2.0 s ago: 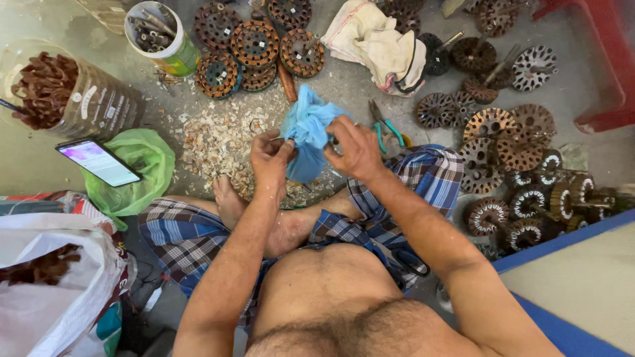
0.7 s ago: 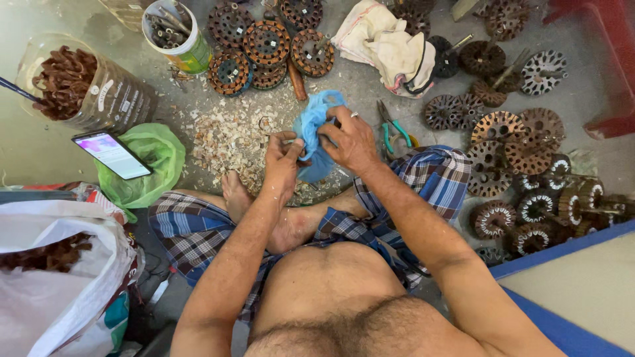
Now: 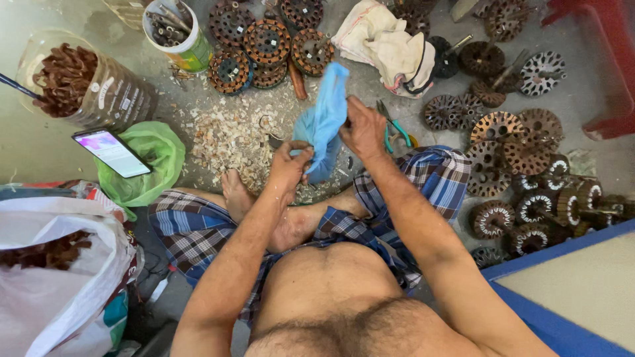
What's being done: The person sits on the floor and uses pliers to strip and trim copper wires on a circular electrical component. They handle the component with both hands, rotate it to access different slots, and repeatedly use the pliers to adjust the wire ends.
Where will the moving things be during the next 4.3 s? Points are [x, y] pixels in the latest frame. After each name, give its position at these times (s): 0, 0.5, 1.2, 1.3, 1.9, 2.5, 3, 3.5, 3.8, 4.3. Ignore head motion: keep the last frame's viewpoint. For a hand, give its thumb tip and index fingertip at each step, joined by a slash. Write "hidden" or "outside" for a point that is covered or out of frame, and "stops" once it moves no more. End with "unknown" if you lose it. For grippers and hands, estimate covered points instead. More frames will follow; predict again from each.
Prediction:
blue plastic bag: [323, 127] [322, 131] [337, 131] [320, 152] [325, 143] [343, 136] [348, 149] [338, 156] [351, 145] [348, 141]
left hand: [311, 152]/[307, 147] [302, 139]/[298, 124] [315, 166]/[307, 137] [321, 165]/[317, 139] [297, 139]/[299, 133] [304, 120]/[308, 127] [313, 131]/[320, 124] [277, 154]/[270, 141] [290, 150]/[296, 156] [282, 136]/[279, 133]
right hand: [340, 119]/[341, 111] [327, 139]/[327, 132] [331, 151]/[338, 128] [315, 192]/[316, 175] [327, 176]/[338, 144] [346, 180]/[335, 169] [318, 157]/[318, 142] [313, 157]/[316, 147] [339, 152]/[345, 145] [393, 118]/[399, 128]

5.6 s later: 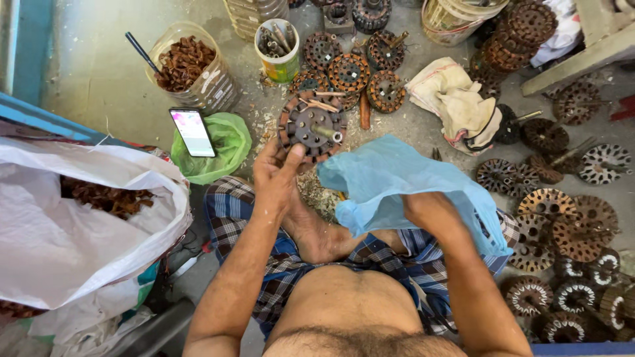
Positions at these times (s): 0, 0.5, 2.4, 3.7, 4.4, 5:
blue plastic bag: [407, 178] [408, 176] [280, 23] hidden hidden hidden
dark brown stator with shaft: [312, 127] [319, 125] [324, 132] stops
clear plastic bag: hidden hidden [439, 203] [368, 174] [379, 178] [396, 188]
black plastic bag: hidden hidden [428, 192] [357, 176] [373, 180] [385, 192]
left hand: [300, 148]/[297, 135] [311, 139]/[311, 134] outside [349, 158]/[337, 154] [376, 179]/[378, 160] [382, 182]/[382, 173]
right hand: [405, 192]/[399, 183] [388, 166]/[383, 157] [458, 198]/[458, 192] [391, 169]/[388, 166] [397, 174]/[396, 173] [423, 172]/[423, 176]

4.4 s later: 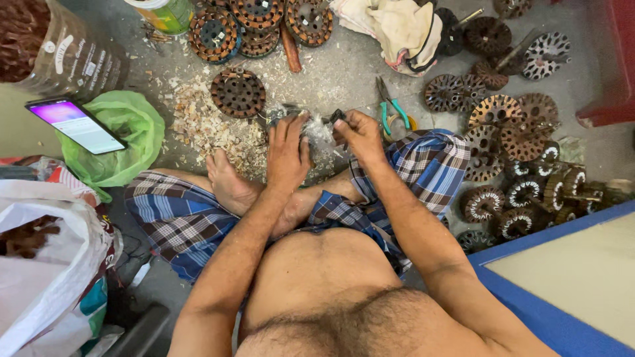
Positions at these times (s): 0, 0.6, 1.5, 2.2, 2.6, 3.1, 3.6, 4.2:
clear plastic bag: [316, 133] [338, 138] [322, 129] [316, 126] [310, 125] [305, 120] [301, 108] [302, 97]
black plastic bag: [310, 137] [327, 145] [316, 141] [309, 141] [306, 140] [304, 139] [299, 129] [303, 125]
left hand: [311, 137]/[308, 115] [319, 137]/[317, 127] [313, 126]/[310, 114] [306, 117]/[306, 113] [298, 122]/[305, 106] [274, 81]/[280, 81] [296, 97]/[290, 62] [289, 83]/[290, 65]
right hand: [335, 123]/[333, 121] [364, 112]/[365, 117] [328, 112]/[323, 108] [327, 117]/[329, 108] [330, 114]/[327, 105] [335, 120]/[327, 97] [337, 91]/[334, 79] [321, 109]/[309, 92]

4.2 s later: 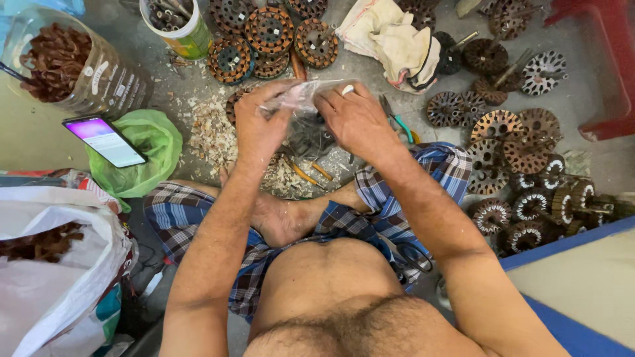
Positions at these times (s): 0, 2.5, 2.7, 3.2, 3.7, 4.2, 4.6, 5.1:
black plastic bag: [309, 136] [317, 180] [300, 168] [317, 164] [317, 153] [313, 168] stops
left hand: [295, 97]/[296, 80] [130, 49]/[136, 31] [259, 148]/[276, 125] [281, 154]/[290, 140] [283, 154]/[290, 144] [269, 153]/[276, 146] [272, 156]/[288, 153] [285, 156]/[312, 156]
right hand: [326, 120]/[314, 104] [340, 169]/[337, 170] [322, 157]/[325, 157] [369, 143]/[366, 124] [339, 183]/[332, 161] [356, 189]/[355, 179] [365, 191]/[359, 167] [322, 151]/[308, 120]

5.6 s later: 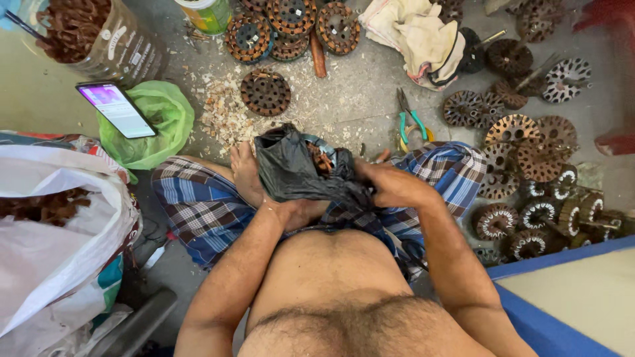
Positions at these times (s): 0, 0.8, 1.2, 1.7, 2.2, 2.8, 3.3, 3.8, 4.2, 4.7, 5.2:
black plastic bag: [303, 171] [279, 163] [279, 137] [317, 131] [345, 165] [373, 191] [348, 188] [297, 164] [176, 125] hidden hidden
copper-wound stator with blue rim: [319, 156] [320, 158] [337, 150] [374, 133] [386, 126] [387, 125] [368, 136] [370, 162] [369, 191] [360, 177] [341, 192]
left hand: [289, 141]/[317, 142] [288, 135]/[318, 135] [246, 127]/[278, 113] [287, 138]/[276, 116] [318, 177]/[311, 172] [344, 198]/[349, 178] [327, 173]/[336, 154] [261, 135]/[264, 119] [136, 74]/[156, 59] [155, 37]/[157, 18] [318, 187]/[325, 165]
right hand: [375, 197]/[356, 172] [363, 162]/[357, 149] [355, 151]/[351, 136] [392, 144]/[395, 125] [425, 133]/[414, 122] [432, 122]/[401, 116] [398, 133]/[376, 124] [400, 142]/[376, 138] [386, 174]/[364, 161] [381, 153]/[356, 142] [335, 165]/[313, 172]

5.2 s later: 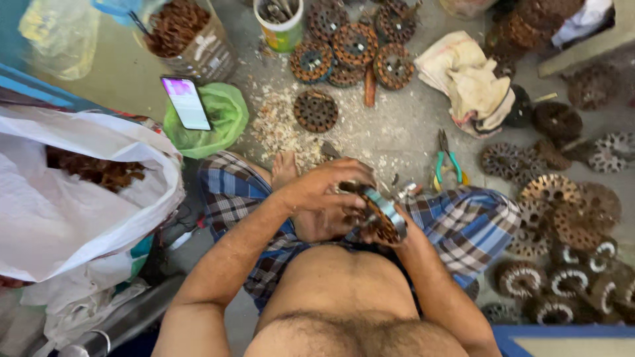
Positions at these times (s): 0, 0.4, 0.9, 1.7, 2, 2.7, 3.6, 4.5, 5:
copper-wound stator with blue rim: [380, 214] [371, 176] [377, 173] [336, 139] [332, 134] [317, 122] [332, 127] [338, 134] [337, 132]
yellow-handled pliers: [331, 154] [331, 154] [331, 154] [331, 154] [331, 154] [331, 163] [344, 157] [355, 160] [352, 160]
left hand: [362, 205]/[372, 185] [356, 173]/[350, 164] [366, 175]/[362, 152] [336, 142]/[328, 122] [335, 140]/[328, 117] [324, 127]/[314, 111] [334, 135]/[332, 117] [339, 139]/[339, 122] [338, 138]/[333, 121]
right hand: [376, 188]/[353, 191] [414, 170]/[384, 168] [417, 170]/[399, 162] [409, 271]/[415, 255] [424, 308]/[436, 291] [357, 200]/[363, 188] [357, 188]/[354, 167] [364, 184]/[373, 171] [356, 184]/[367, 190]

